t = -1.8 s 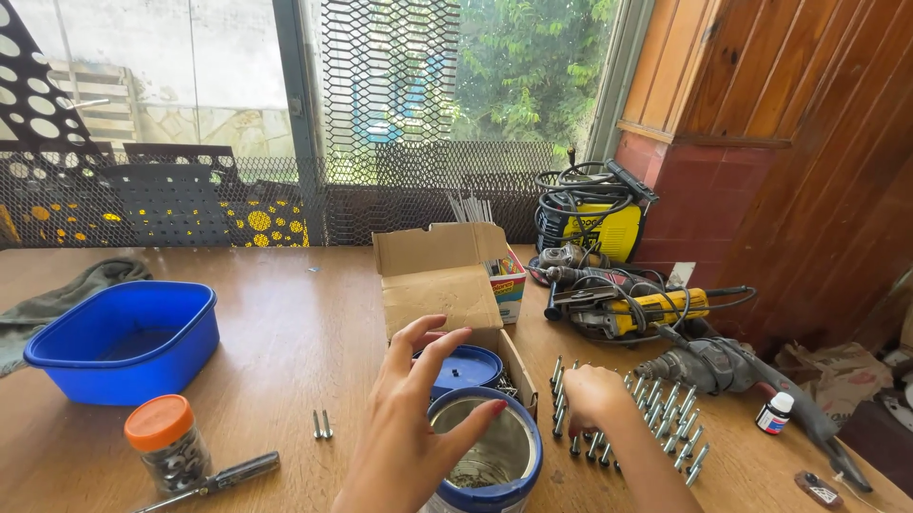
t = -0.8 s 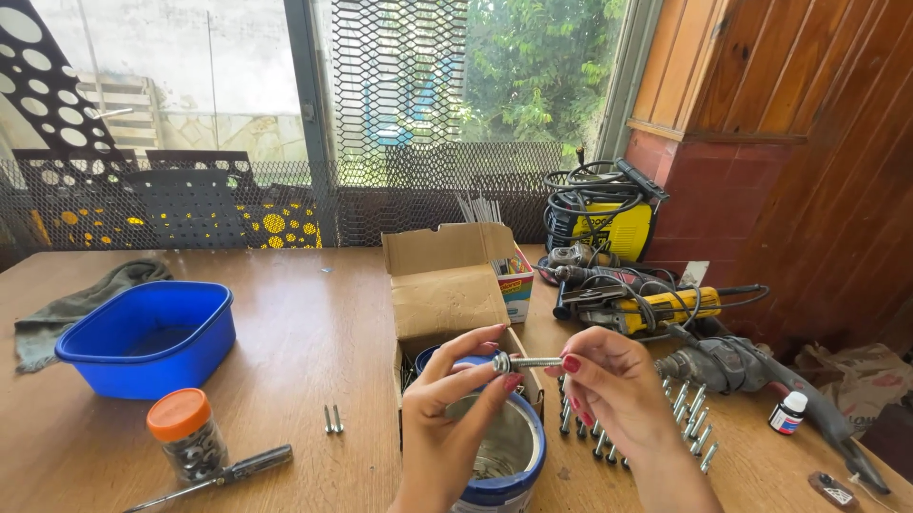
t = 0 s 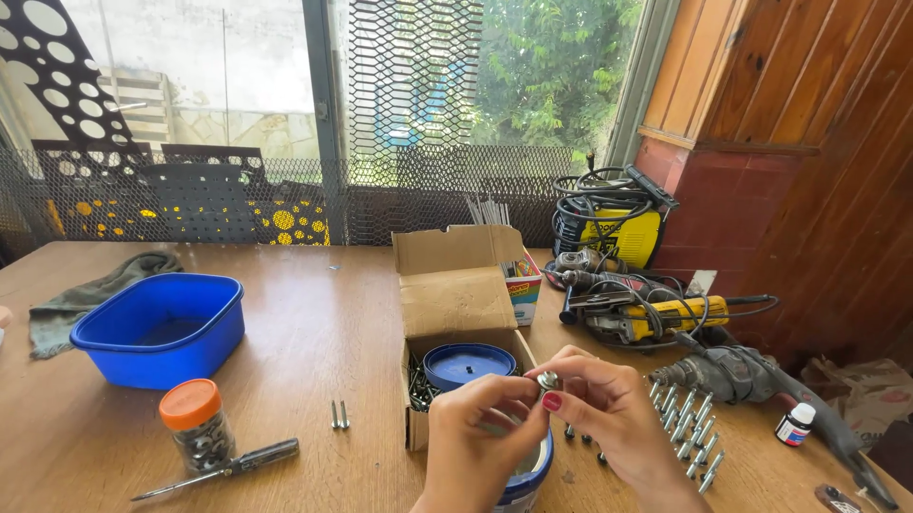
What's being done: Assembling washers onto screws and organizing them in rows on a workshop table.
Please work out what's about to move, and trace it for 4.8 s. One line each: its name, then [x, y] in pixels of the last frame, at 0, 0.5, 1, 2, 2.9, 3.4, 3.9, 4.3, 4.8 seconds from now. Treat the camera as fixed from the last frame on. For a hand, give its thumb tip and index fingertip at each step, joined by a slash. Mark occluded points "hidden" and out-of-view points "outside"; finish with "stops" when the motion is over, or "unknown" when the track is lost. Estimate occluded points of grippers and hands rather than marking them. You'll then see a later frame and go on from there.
silver screw with washer: [546, 385] [575, 389] [582, 399] [570, 391] [502, 410] hidden hidden hidden hidden
left hand: [550, 402]/[545, 400] [568, 414]/[563, 413] [577, 428]/[579, 436] [548, 395]/[553, 386] [491, 412]/[487, 417] [466, 458]/[465, 458] [451, 443]/[462, 454] [450, 444]/[463, 454] [522, 428]/[508, 413]
right hand: [546, 398]/[531, 377] [573, 397]/[558, 374] [594, 399]/[561, 385] [563, 407]/[557, 383] [580, 391]/[569, 364] [607, 421]/[605, 413] [613, 432]/[603, 430] [615, 440]/[605, 435] [577, 354]/[573, 343]

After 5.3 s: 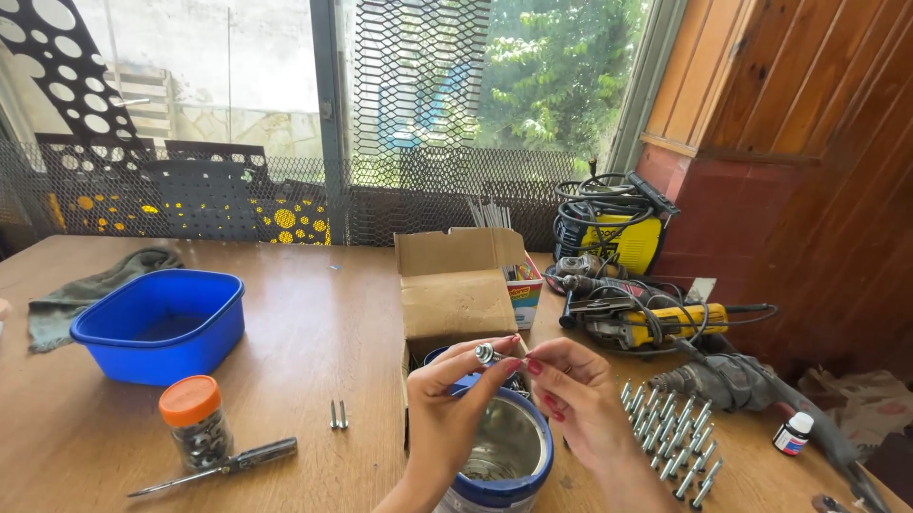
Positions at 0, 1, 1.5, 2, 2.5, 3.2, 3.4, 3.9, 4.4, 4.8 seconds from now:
silver screw with washer: [499, 358] [560, 383] [562, 390] [548, 378] [553, 383] [530, 376] [477, 430] hidden hidden hidden
left hand: [516, 364]/[519, 365] [557, 396]/[547, 385] [566, 413]/[558, 410] [550, 401]/[555, 394] [558, 403]/[568, 413] [495, 375]/[496, 352] [445, 350]/[445, 324] [464, 362]/[465, 337] [489, 377]/[490, 359] [503, 390]/[505, 374]
right hand: [531, 370]/[528, 362] [558, 394]/[550, 372] [569, 394]/[548, 376] [555, 380]/[539, 380] [560, 377]/[544, 378] [523, 392]/[517, 382] [482, 440]/[482, 432] [494, 435]/[486, 441] [609, 437]/[611, 426] [623, 451]/[628, 445]

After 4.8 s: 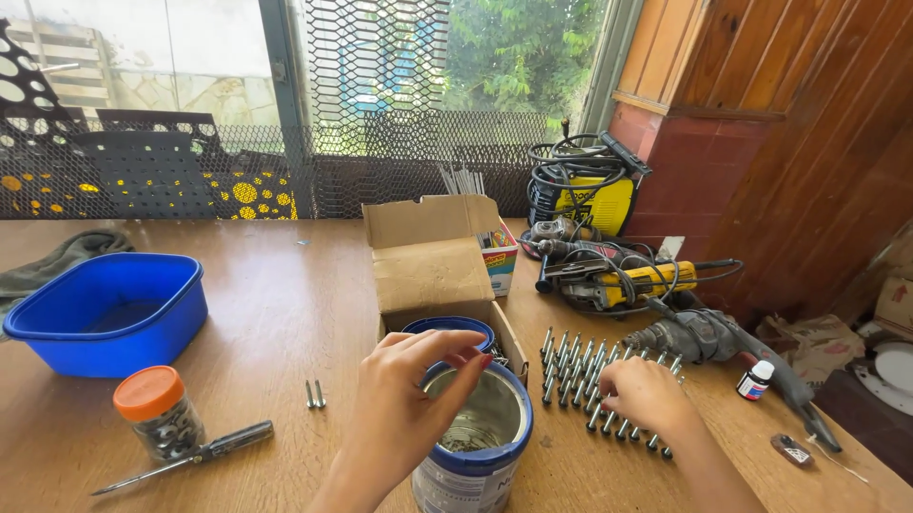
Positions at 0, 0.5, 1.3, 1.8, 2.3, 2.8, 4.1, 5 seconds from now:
silver screw with washer: hidden [581, 374] [493, 330] [540, 357] [539, 356] [540, 362] [532, 345] [532, 346]
left hand: [487, 361]/[488, 345] [518, 380]/[516, 370] [497, 349]/[499, 342] [546, 379]/[546, 370] [541, 376]/[549, 373] [538, 379]/[549, 375] [541, 380]/[535, 350] [529, 369]/[542, 359]
right hand: [603, 408]/[607, 402] [588, 371]/[583, 367] [509, 360]/[502, 360] [547, 367]/[531, 354] [545, 352]/[531, 342] [553, 351]/[524, 346] [536, 345]/[528, 337] [535, 350]/[527, 345]

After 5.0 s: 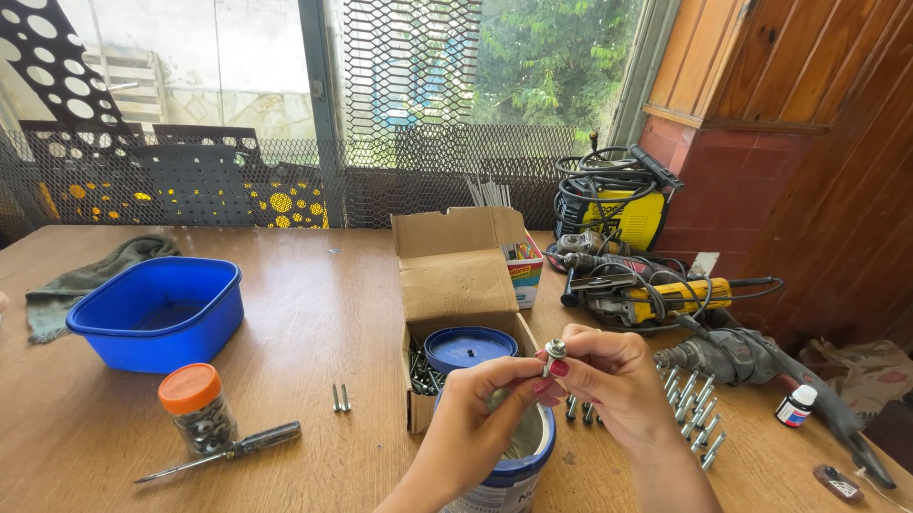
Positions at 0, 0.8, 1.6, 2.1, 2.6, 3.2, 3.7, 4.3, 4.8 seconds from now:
silver screw with washer: [551, 361] [530, 365] hidden hidden hidden hidden hidden hidden hidden
silver screw with washer: hidden hidden hidden hidden [622, 403] [530, 335] [519, 341] [560, 358] [563, 361]
left hand: [547, 384]/[560, 374] [509, 382]/[505, 322] [514, 391]/[509, 340] [563, 440]/[564, 419] [570, 410]/[567, 392] [541, 365]/[539, 342] [528, 360]/[519, 354] [557, 372]/[543, 368] [568, 387]/[558, 381]
right hand: [554, 365]/[545, 359] [527, 378]/[529, 366] [551, 403]/[552, 400] [641, 431]/[638, 422] [630, 400]/[627, 400] [572, 351]/[567, 342] [552, 359]/[551, 345] [553, 366]/[553, 348] [562, 365]/[558, 350]

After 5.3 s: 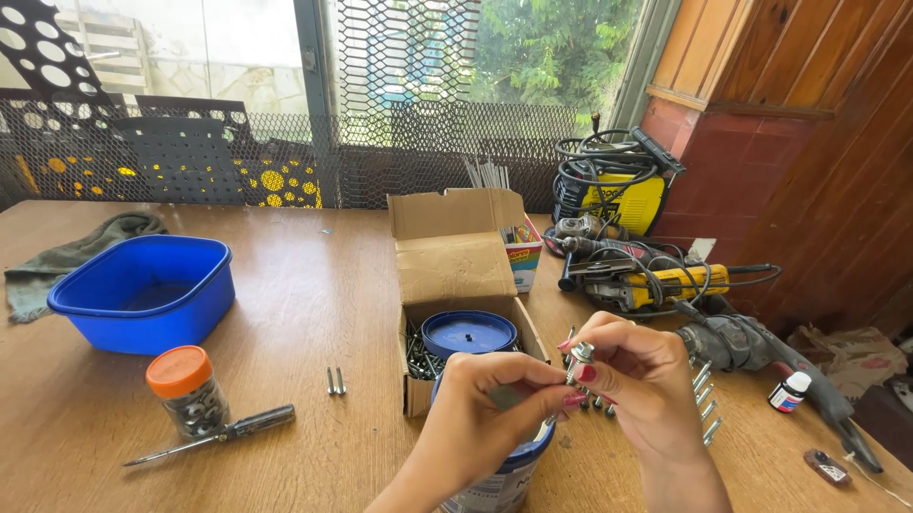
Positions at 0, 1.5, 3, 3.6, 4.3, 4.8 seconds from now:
silver screw with washer: [575, 366] [561, 354] [563, 378] [487, 402] hidden hidden
left hand: [580, 397]/[573, 393] [564, 375]/[567, 371] [552, 359]/[559, 362] [495, 339]/[493, 325] [541, 369]/[539, 354] [575, 392]/[572, 382]
right hand: [575, 368]/[571, 351] [572, 350]/[558, 343] [565, 392]/[561, 374] [493, 408]/[483, 407] [617, 410]/[612, 403] [663, 414]/[663, 414]

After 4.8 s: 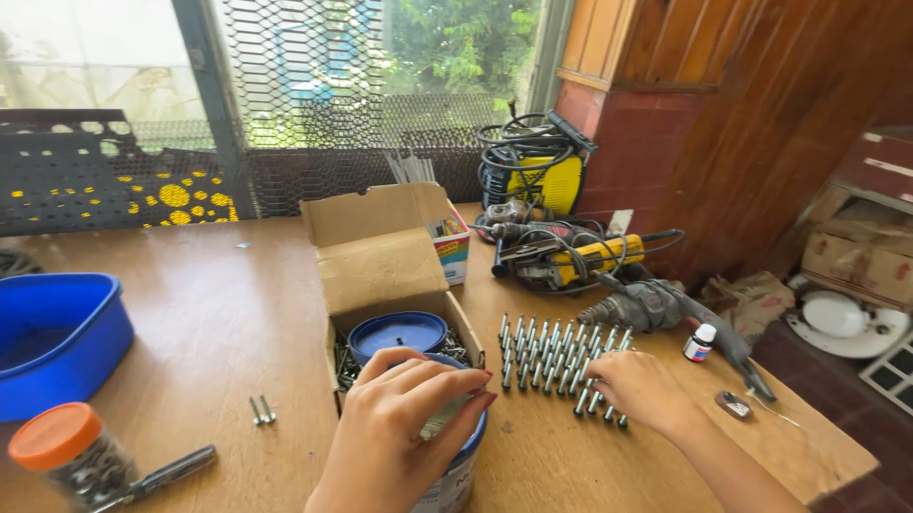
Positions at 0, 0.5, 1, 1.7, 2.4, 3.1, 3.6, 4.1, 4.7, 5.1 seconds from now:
silver screw with washer: hidden hidden [467, 324] [449, 338] [483, 346] [483, 358] [481, 388] [483, 379] hidden hidden
left hand: [491, 394]/[487, 384] [491, 390]/[488, 382] [466, 371]/[452, 353] [454, 365]/[447, 354] [485, 375]/[479, 369] [481, 389]/[486, 382] [454, 370]/[472, 368] [458, 361]/[470, 358] [430, 366]/[401, 331] [430, 370]/[395, 334]
right hand: [596, 386]/[597, 386] [585, 384]/[581, 386] [516, 320]/[516, 307] [479, 347]/[467, 330] [483, 360]/[472, 344] [490, 370]/[478, 353] [479, 398]/[475, 372] [483, 387]/[477, 366] [423, 405]/[415, 407] [448, 398]/[450, 397]

